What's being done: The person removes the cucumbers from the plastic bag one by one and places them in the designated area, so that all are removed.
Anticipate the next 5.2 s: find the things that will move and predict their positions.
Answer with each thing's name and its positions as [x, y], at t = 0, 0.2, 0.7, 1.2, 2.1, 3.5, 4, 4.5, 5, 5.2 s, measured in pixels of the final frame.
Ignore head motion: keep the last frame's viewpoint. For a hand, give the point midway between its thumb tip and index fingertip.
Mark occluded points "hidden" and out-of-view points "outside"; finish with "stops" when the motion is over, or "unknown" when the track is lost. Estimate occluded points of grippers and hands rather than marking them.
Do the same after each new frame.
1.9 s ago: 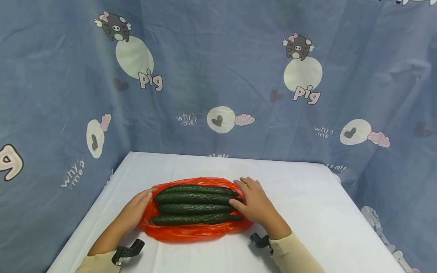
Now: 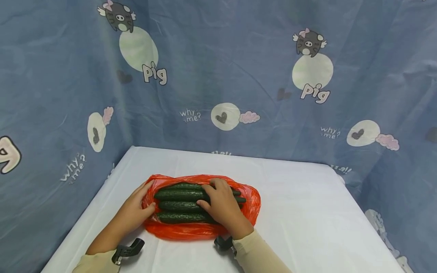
long slender green cucumber: [199, 195] [200, 196] [200, 195] [201, 196] [205, 189] [243, 191] [257, 193] [267, 193] [283, 194] [287, 194]
right hand: [193, 194] [192, 194] [194, 194] [195, 194] [202, 192] [234, 190] [248, 194] [260, 193] [275, 193] [279, 193]

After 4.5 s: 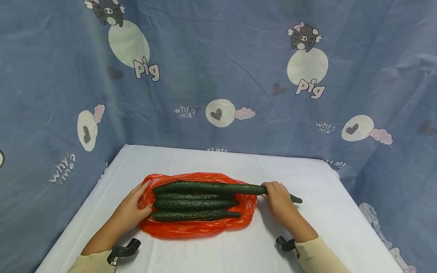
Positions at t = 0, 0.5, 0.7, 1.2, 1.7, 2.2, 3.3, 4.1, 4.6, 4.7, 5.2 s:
long slender green cucumber: [263, 190] [279, 191] [283, 191] [292, 195] stops
right hand: [255, 190] [271, 189] [274, 189] [281, 193] [279, 196] [277, 193] [231, 191] [209, 189] [197, 188] [195, 187] [185, 187]

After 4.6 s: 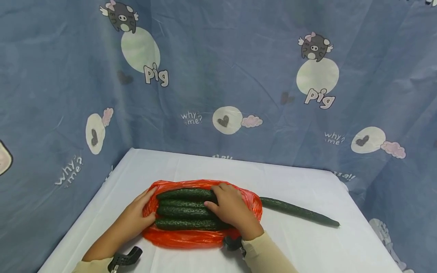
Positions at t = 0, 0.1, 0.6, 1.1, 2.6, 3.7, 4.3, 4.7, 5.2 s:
curved green cucumber: [199, 194] [199, 194] [199, 194] [199, 194] [203, 190] [197, 191] [210, 190] [223, 190] [244, 193]
right hand: [201, 195] [199, 194] [189, 194] [189, 193] [195, 190] [190, 190] [203, 188] [215, 189] [235, 193]

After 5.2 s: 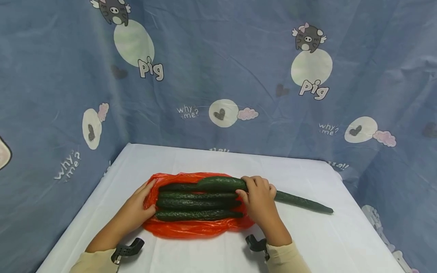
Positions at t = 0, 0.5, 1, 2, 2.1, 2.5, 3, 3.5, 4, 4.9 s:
curved green cucumber: [240, 184] [258, 192] [272, 196] [293, 202] [294, 201] [298, 203] [299, 205] [298, 206] [290, 204] [290, 204]
right hand: [232, 184] [247, 190] [260, 195] [279, 200] [280, 200] [284, 201] [284, 202] [280, 201] [272, 196] [233, 200]

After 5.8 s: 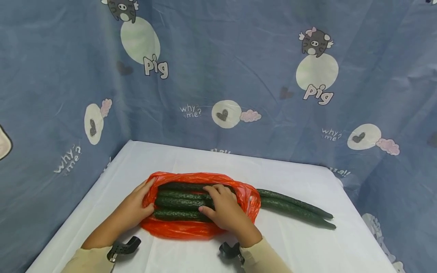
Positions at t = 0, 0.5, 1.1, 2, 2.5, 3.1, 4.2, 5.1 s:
thick green cucumber: [197, 204] [197, 204] [194, 203] [195, 203] [195, 203] [196, 200] [230, 204] [276, 215]
right hand: [195, 196] [180, 198] [177, 200] [177, 203] [178, 202] [180, 200] [212, 205] [255, 213]

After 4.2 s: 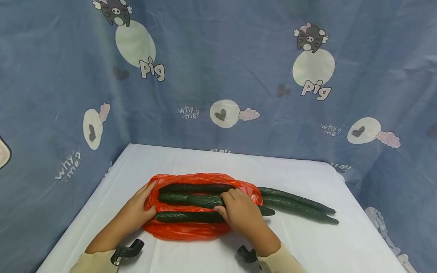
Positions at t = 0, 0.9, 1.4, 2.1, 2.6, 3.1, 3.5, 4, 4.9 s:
thick green cucumber: [230, 203] [276, 212] [290, 211] [299, 210] [296, 217] [301, 220] stops
right hand: [213, 204] [257, 212] [270, 209] [276, 209] [274, 215] [273, 215] [257, 205] [229, 201] [190, 214]

